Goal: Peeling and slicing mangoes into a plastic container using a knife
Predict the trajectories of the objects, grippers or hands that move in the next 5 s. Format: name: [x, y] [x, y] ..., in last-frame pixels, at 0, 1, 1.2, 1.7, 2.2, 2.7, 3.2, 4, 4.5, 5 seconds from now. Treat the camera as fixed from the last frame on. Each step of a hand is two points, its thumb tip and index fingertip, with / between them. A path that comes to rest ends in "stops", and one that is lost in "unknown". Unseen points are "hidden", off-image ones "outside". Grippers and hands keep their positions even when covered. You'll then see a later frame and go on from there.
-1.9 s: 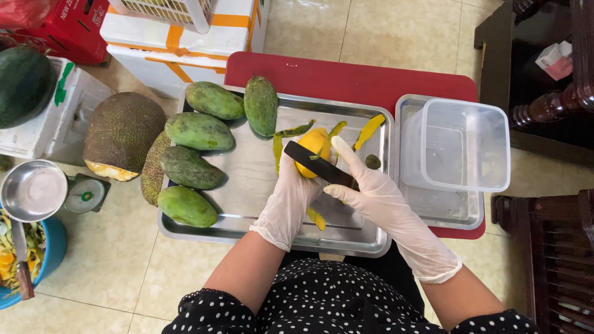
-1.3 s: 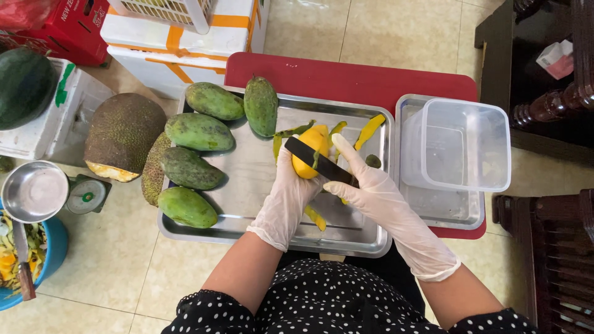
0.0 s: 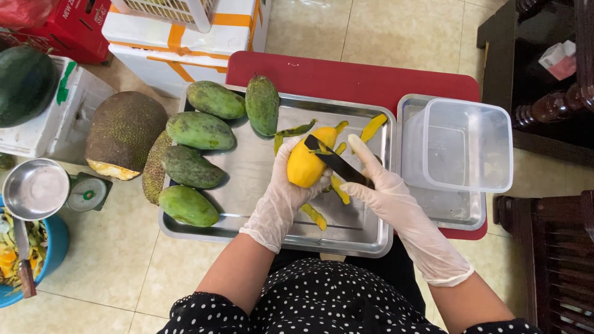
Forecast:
black-bladed knife with wooden handle: [351, 173] [353, 181] [352, 177] [363, 157] [359, 173] [361, 181] [374, 177] [374, 181] [383, 198] [380, 194]
peeled yellow mango: [310, 159] [312, 162] [314, 164] [322, 177] [329, 202] [327, 202] [305, 182] [311, 190] [315, 177] [322, 166]
left hand: [308, 140]/[317, 149] [306, 141]/[321, 150] [309, 141]/[321, 146] [320, 156]/[330, 145] [338, 193]/[351, 157] [334, 187]/[344, 155] [304, 165]/[315, 141] [313, 172]/[322, 151] [309, 159]/[324, 161] [316, 145]/[325, 138]
right hand: [340, 183]/[354, 138] [346, 194]/[357, 148] [344, 187]/[357, 143] [353, 163]/[370, 126] [355, 182]/[370, 135] [361, 193]/[372, 142] [375, 193]/[388, 149] [373, 195]/[388, 150] [389, 174]/[350, 196] [380, 181]/[367, 165]

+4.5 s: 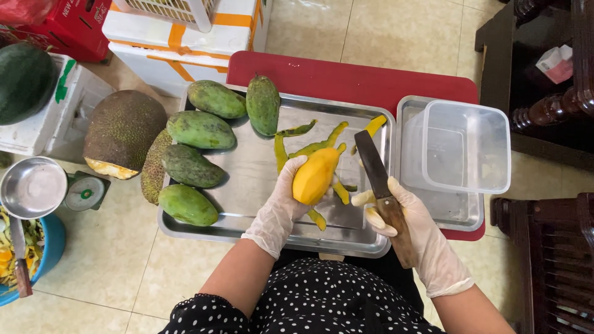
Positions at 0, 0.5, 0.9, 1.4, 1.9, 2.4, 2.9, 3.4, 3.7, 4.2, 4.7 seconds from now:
black-bladed knife with wooden handle: [384, 197] [381, 192] [363, 196] [363, 182] [361, 183] [356, 185] [366, 191] [364, 188] [360, 183] [366, 185] [368, 194]
peeled yellow mango: [316, 176] [323, 165] [330, 149] [335, 137] [337, 139] [340, 135] [357, 126] [346, 136] [342, 140] [345, 161] [350, 176]
left hand: [310, 158]/[325, 160] [317, 144]/[326, 137] [323, 127]/[333, 137] [317, 111]/[338, 112] [330, 119]/[338, 128] [333, 116]/[346, 127] [347, 86]/[380, 75] [347, 108]/[359, 90] [340, 116]/[347, 99] [342, 135]/[351, 120] [345, 148]/[361, 138]
right hand: [390, 173]/[351, 195] [381, 180]/[368, 164] [365, 193]/[352, 159] [362, 180]/[353, 144] [358, 186]/[356, 139] [351, 193]/[359, 142] [355, 208]/[369, 149] [354, 207]/[366, 146] [351, 199]/[360, 142] [353, 196]/[361, 142] [362, 212]/[368, 157]

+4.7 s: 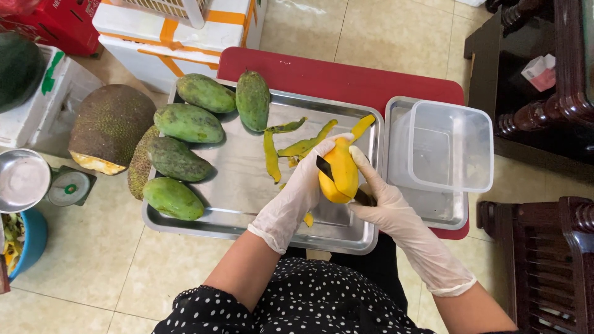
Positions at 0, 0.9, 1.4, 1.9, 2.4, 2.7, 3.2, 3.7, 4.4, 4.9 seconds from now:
black-bladed knife with wooden handle: [355, 190] [347, 173] [350, 172] [354, 171] [356, 169] [358, 164] [362, 153] [377, 168] [355, 161] [373, 163]
peeled yellow mango: [338, 172] [331, 176] [331, 179] [333, 181] [335, 182] [335, 176] [333, 164] [333, 159] [334, 157] [322, 160]
left hand: [334, 143]/[349, 135] [334, 151]/[340, 145] [332, 158]/[337, 157] [329, 167]/[339, 170] [336, 172]/[344, 167] [338, 161]/[348, 166] [334, 149]/[344, 154] [331, 149]/[338, 129] [344, 150]/[329, 126] [323, 144]/[321, 134]
right hand: [349, 207]/[356, 153] [330, 187]/[339, 141] [332, 186]/[338, 146] [350, 186]/[350, 141] [358, 186]/[349, 145] [361, 180]/[351, 141] [360, 166]/[356, 130] [361, 154]/[367, 129] [329, 164]/[357, 120] [353, 160]/[354, 135]

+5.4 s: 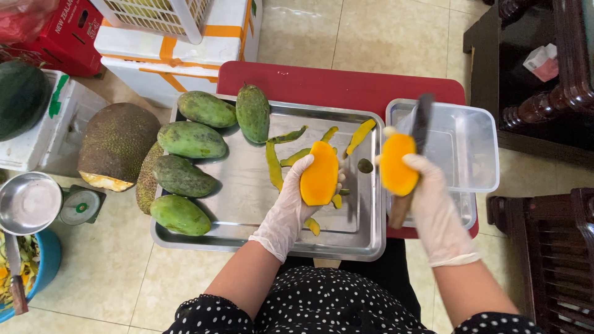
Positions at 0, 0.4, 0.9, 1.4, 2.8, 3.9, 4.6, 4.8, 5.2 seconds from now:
black-bladed knife with wooden handle: [413, 161] [481, 151] [415, 194] [380, 211] [354, 201] [377, 164] [373, 175] [369, 189] [337, 204]
peeled yellow mango: [319, 173] [305, 171] [336, 204] [314, 169] [312, 126] [296, 157] [282, 143] [286, 141] [286, 136]
broad oval mango cheek: [398, 164] [460, 151] [398, 201] [365, 205] [336, 201] stops
left hand: [313, 155]/[329, 157] [296, 154]/[317, 157] [339, 187]/[349, 193] [312, 151]/[320, 155] [296, 97]/[315, 106] [287, 125]/[309, 133] [263, 124]/[291, 116] [267, 122]/[292, 120] [266, 113]/[285, 117]
right hand: [399, 153]/[397, 137] [466, 149]/[459, 120] [392, 199]/[390, 167] [361, 207]/[368, 178] [356, 222]/[361, 169] [374, 179]/[396, 125] [371, 192]/[391, 139] [360, 196]/[375, 140] [336, 220]/[344, 168]

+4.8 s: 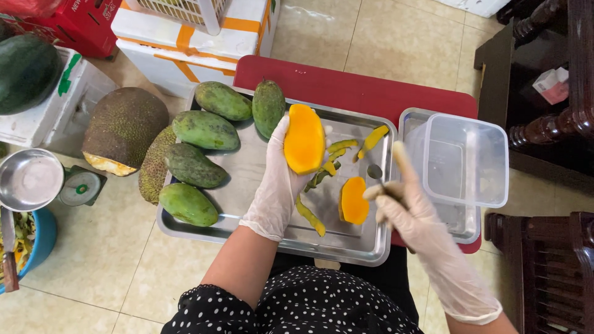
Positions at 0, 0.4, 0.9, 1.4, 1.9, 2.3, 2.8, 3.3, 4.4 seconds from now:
black-bladed knife with wooden handle: [388, 193] [352, 205] [356, 197] [352, 181] [360, 182] [363, 178] [365, 177] [369, 175] [375, 174]
peeled yellow mango: [304, 139] [307, 134] [319, 135] [334, 151] [338, 158] [339, 161] [340, 169] [340, 177] [343, 196]
left hand: [288, 118]/[312, 118] [289, 109]/[306, 115] [307, 111]/[319, 118] [323, 127]/[334, 135] [333, 134]/[340, 141] [334, 139]/[342, 146] [331, 145]/[341, 153] [336, 152]/[348, 164] [353, 171]/[362, 181]
right hand: [378, 199]/[397, 145] [351, 222]/[362, 171] [354, 209]/[365, 159] [347, 193]/[355, 148] [356, 195]/[363, 151] [357, 186]/[364, 141] [360, 185]/[365, 147] [365, 186]/[367, 150] [365, 195]/[366, 154]

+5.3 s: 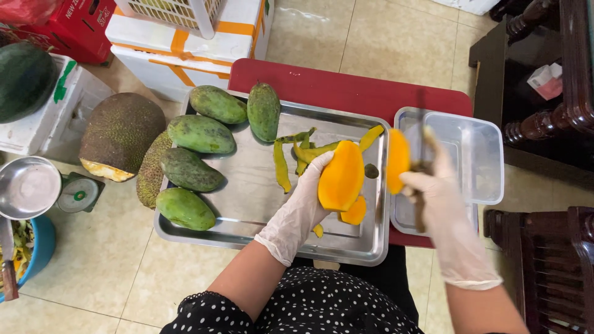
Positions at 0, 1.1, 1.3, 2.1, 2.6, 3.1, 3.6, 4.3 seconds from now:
black-bladed knife with wooden handle: [420, 162] [477, 155] [449, 165] [371, 211] [372, 207] [359, 190] [361, 180] [374, 176]
peeled yellow mango: [341, 176] [339, 166] [336, 161] [330, 153] [339, 159] [341, 165] [344, 167] [345, 174]
narrow mango slice: [398, 161] [443, 170] stops
left hand: [335, 151]/[345, 157] [329, 149]/[354, 142] [325, 143]/[348, 141] [326, 130]/[347, 143] [335, 138]/[355, 154] [337, 144]/[351, 154] [337, 140]/[351, 151] [344, 150]/[361, 168]
right hand: [401, 176]/[428, 127] [465, 172]/[493, 132] [439, 168]/[456, 130] [373, 228]/[376, 179] [371, 222]/[372, 172] [351, 202]/[357, 149] [358, 194]/[366, 147] [366, 188]/[378, 142]

